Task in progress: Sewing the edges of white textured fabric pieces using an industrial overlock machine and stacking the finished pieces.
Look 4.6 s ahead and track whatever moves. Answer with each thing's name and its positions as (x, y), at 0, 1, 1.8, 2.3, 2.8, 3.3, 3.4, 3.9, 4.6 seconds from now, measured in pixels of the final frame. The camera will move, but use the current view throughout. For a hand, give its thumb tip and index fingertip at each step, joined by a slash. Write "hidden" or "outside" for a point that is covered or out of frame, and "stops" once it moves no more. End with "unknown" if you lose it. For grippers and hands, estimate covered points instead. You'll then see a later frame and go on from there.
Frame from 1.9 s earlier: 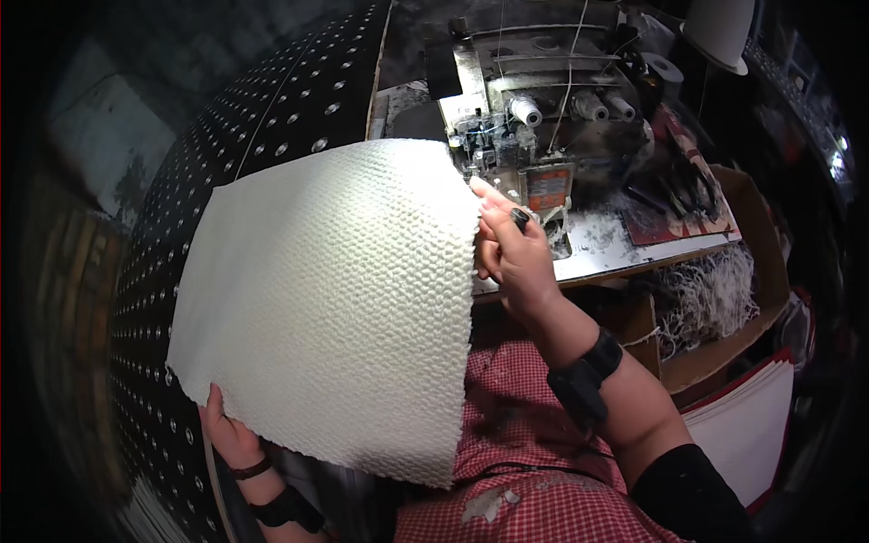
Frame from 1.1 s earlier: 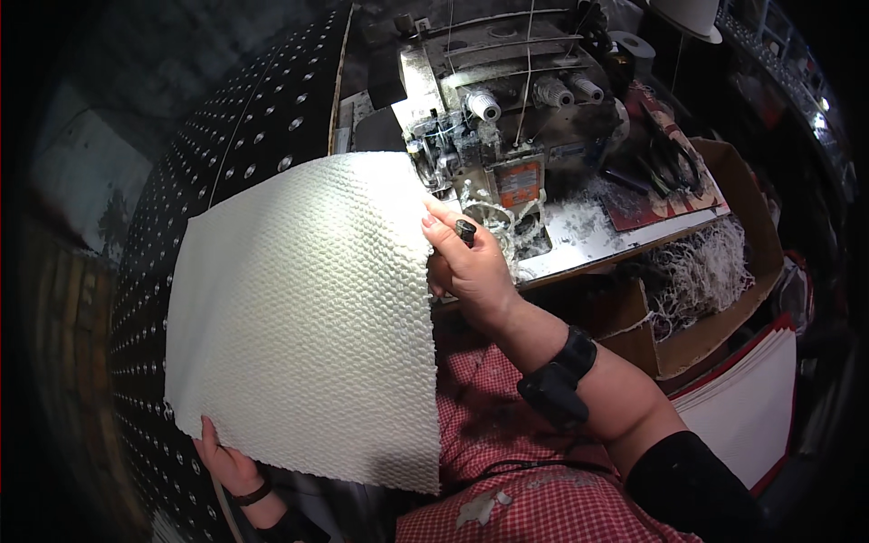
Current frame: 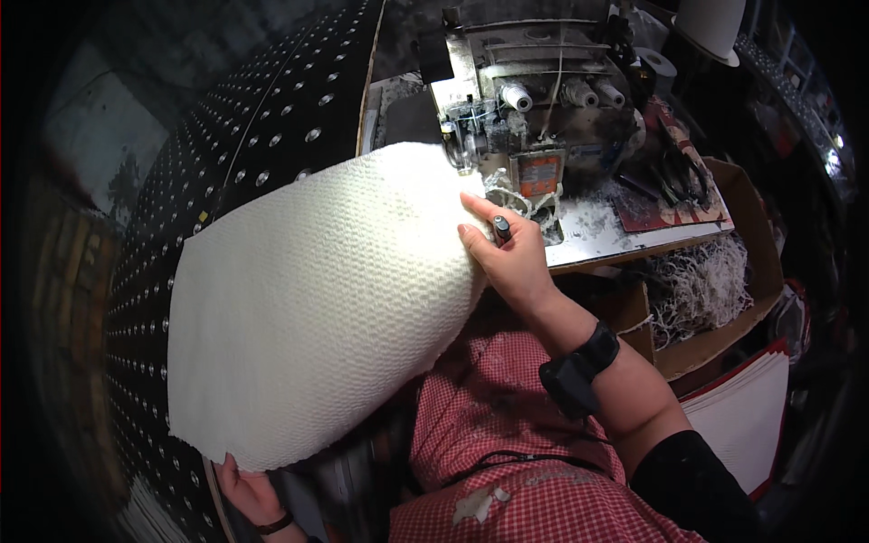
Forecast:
white textured fabric piece: (319, 292) (333, 204) (289, 192) (293, 287) (340, 348) (343, 308) (344, 297) (348, 286) (356, 191)
red and black thread snips: (501, 229) (521, 274) (474, 255) (384, 343) (500, 257) (507, 337) (507, 362) (514, 397) (548, 352)
left hand: (225, 457)/(219, 434) (209, 290)/(208, 287) (200, 347)/(200, 325) (214, 453)/(222, 407) (256, 520)/(252, 478) (268, 472)/(261, 420) (255, 461)/(254, 407) (215, 434)/(228, 391) (248, 263)/(236, 238)
right hand: (467, 228)/(468, 198) (485, 267)/(483, 257) (441, 249)/(433, 222) (348, 348)/(373, 358) (468, 254)/(466, 222) (470, 353)/(467, 277) (474, 380)/(468, 297) (475, 414)/(476, 330) (508, 339)/(495, 313)

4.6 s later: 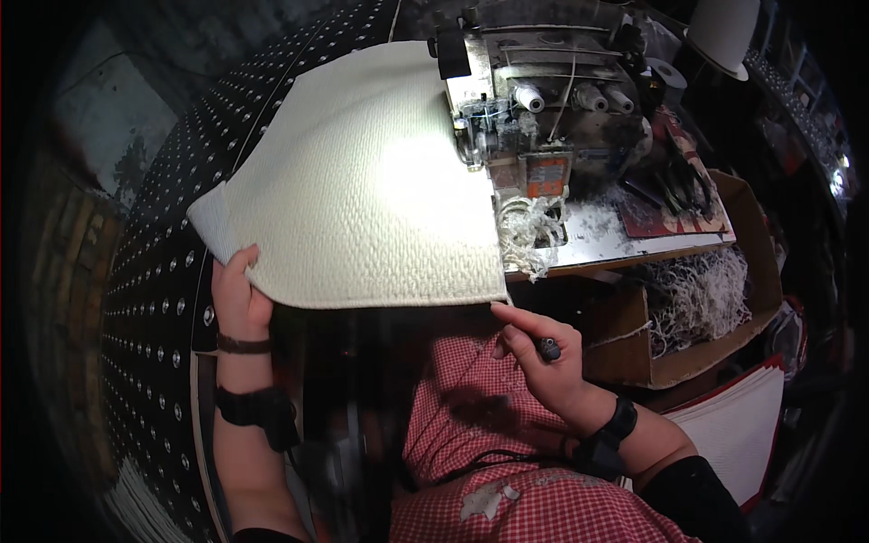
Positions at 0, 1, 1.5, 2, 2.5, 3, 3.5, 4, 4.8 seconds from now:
white textured fabric piece: (364, 183) (341, 120) (326, 122) (326, 113) (326, 115) (326, 116) (310, 128) (313, 327) (724, 482)
red and black thread snips: (547, 349) (552, 331) (486, 282) (431, 199) (427, 199) (415, 191) (369, 222) (475, 425) (680, 532)
left hand: (253, 247)/(242, 223) (245, 174)/(242, 168) (393, 182)/(422, 161) (392, 176)/(385, 167) (390, 178)/(385, 174) (386, 172)/(380, 166) (296, 203)/(292, 193) (184, 314)/(222, 258) (628, 451)/(656, 429)
right hand: (508, 334)/(496, 308) (518, 322)/(505, 306) (483, 297)/(482, 276) (435, 179)/(421, 213) (432, 178)/(418, 212) (422, 163)/(407, 206) (362, 228)/(373, 210) (486, 426)/(431, 419) (676, 522)/(674, 527)

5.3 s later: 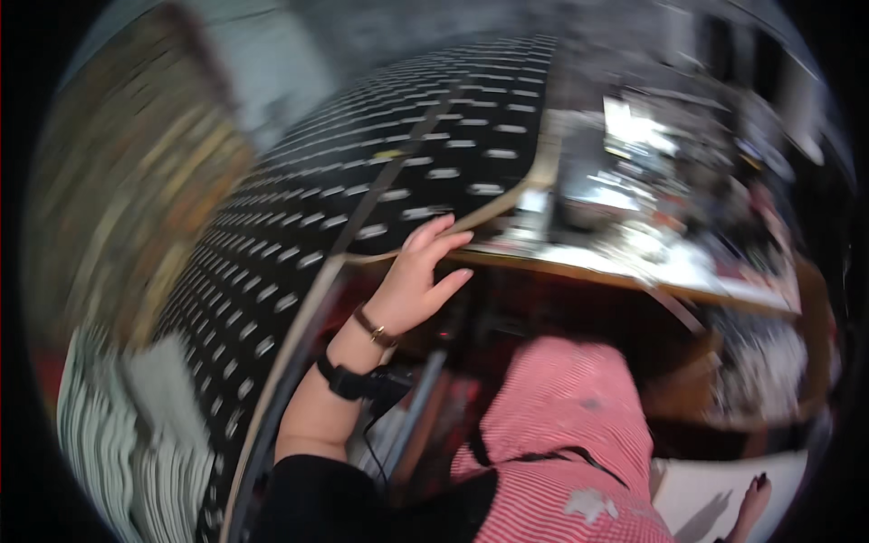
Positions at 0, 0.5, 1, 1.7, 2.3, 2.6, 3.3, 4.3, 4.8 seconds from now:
white textured fabric piece: (166, 400) (102, 409) (109, 366) (474, 261) (500, 266) (496, 256) (532, 192) (513, 141) (504, 223)
red and black thread snips: (759, 483) (632, 304) (561, 304) (610, 285) (642, 223) (630, 269) (650, 281) (634, 238) (512, 300)
left hand: (463, 275)/(468, 238) (65, 366)/(59, 366) (144, 260)/(161, 281) (346, 332)/(344, 317) (326, 368)/(333, 352) (332, 343)/(327, 321) (362, 235)/(362, 222) (407, 192)/(409, 185) (322, 338)/(340, 314)
right hand: (757, 479)/(762, 477) (627, 299)/(622, 296) (563, 315)/(533, 292) (577, 285)/(591, 264) (616, 210)/(608, 218) (604, 259)/(602, 271) (620, 272)/(627, 246) (625, 229)/(628, 209) (490, 303)/(509, 318)

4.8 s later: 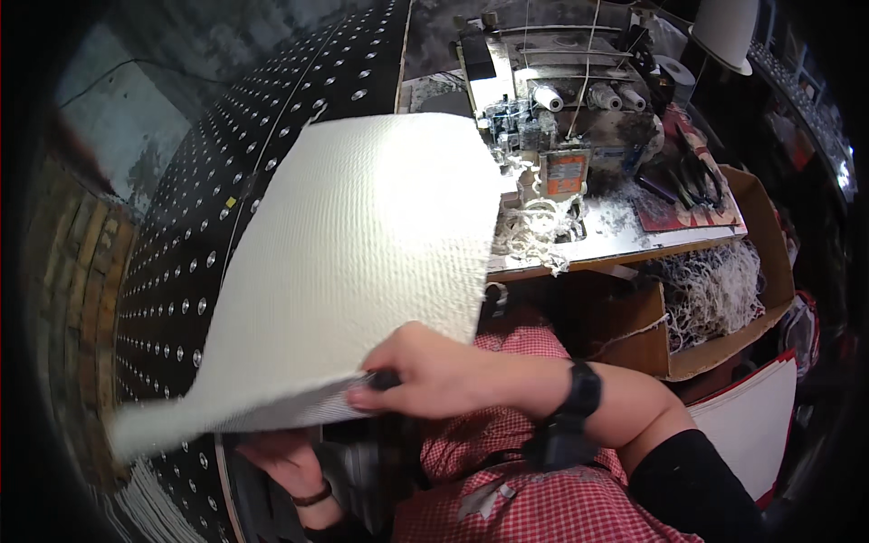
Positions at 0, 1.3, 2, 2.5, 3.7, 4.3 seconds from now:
white textured fabric piece: (356, 265) (379, 272) (387, 255) (392, 199) (360, 237) (339, 293)
red and black thread snips: (382, 380) (534, 332) (547, 382) (566, 331) (539, 239) (514, 225)
left hand: (236, 445)/(244, 408) (292, 443)/(284, 393) (225, 357)/(245, 327) (253, 256)/(263, 242) (208, 391)/(263, 321) (296, 449)/(275, 419)
right hand: (355, 399)/(387, 398) (501, 351)/(487, 277) (506, 400)/(507, 329) (524, 325)/(522, 311) (505, 228)/(501, 198) (473, 218)/(471, 196)

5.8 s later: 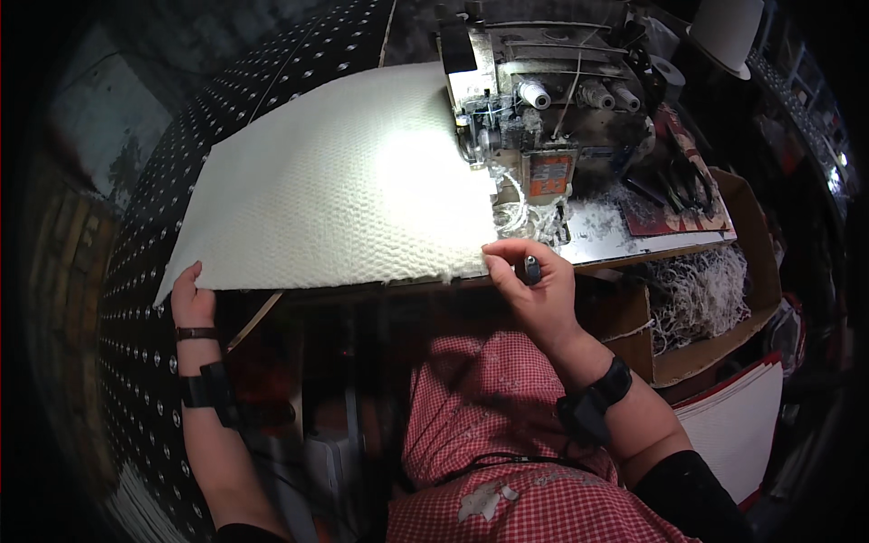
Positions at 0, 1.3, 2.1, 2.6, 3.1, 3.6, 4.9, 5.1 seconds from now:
white textured fabric piece: (339, 193) (299, 292) (345, 321) (358, 287) (357, 255) (363, 194) (357, 120) (327, 120)
red and black thread snips: (530, 270) (384, 362) (508, 268) (511, 382) (523, 388) (543, 357) (550, 320) (495, 294)
left hand: (196, 262)/(201, 253) (239, 422)/(207, 400) (270, 501)/(259, 447) (246, 472)/(264, 399) (217, 372)/(235, 341) (246, 263)/(234, 237) (259, 181)/(230, 136) (394, 189)/(433, 159)
right hand: (493, 262)/(490, 250) (351, 391)/(364, 395) (479, 258)/(481, 221) (477, 405)/(467, 332) (482, 405)/(483, 331) (504, 346)/(493, 317) (513, 317)/(503, 303) (488, 307)/(488, 290)

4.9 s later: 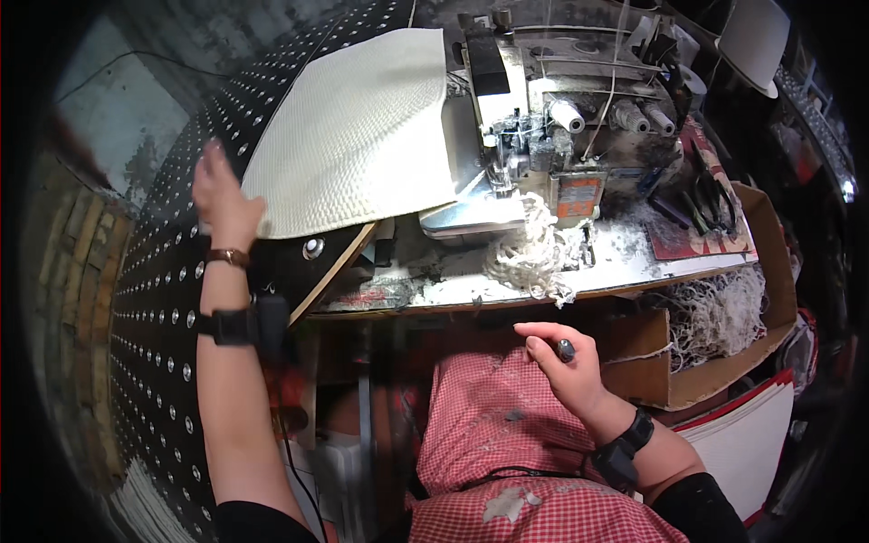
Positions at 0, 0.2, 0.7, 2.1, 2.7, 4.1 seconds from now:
white textured fabric piece: (360, 136) (327, 138) (322, 126) (323, 129) (311, 143) (345, 366)
red and black thread snips: (563, 350) (508, 324) (449, 230) hidden (395, 246) (403, 391)
left hand: (259, 203)/(227, 156) (400, 216)/(442, 183) (403, 197)/(398, 183) (386, 196)/(375, 181) (366, 220)/(358, 196) (212, 421)/(241, 355)
right hand: (526, 347)/(516, 332) (500, 337)/(500, 320) (451, 204)/(440, 246) (372, 448)/(386, 483) (409, 203)/(390, 268) (434, 396)/(391, 370)

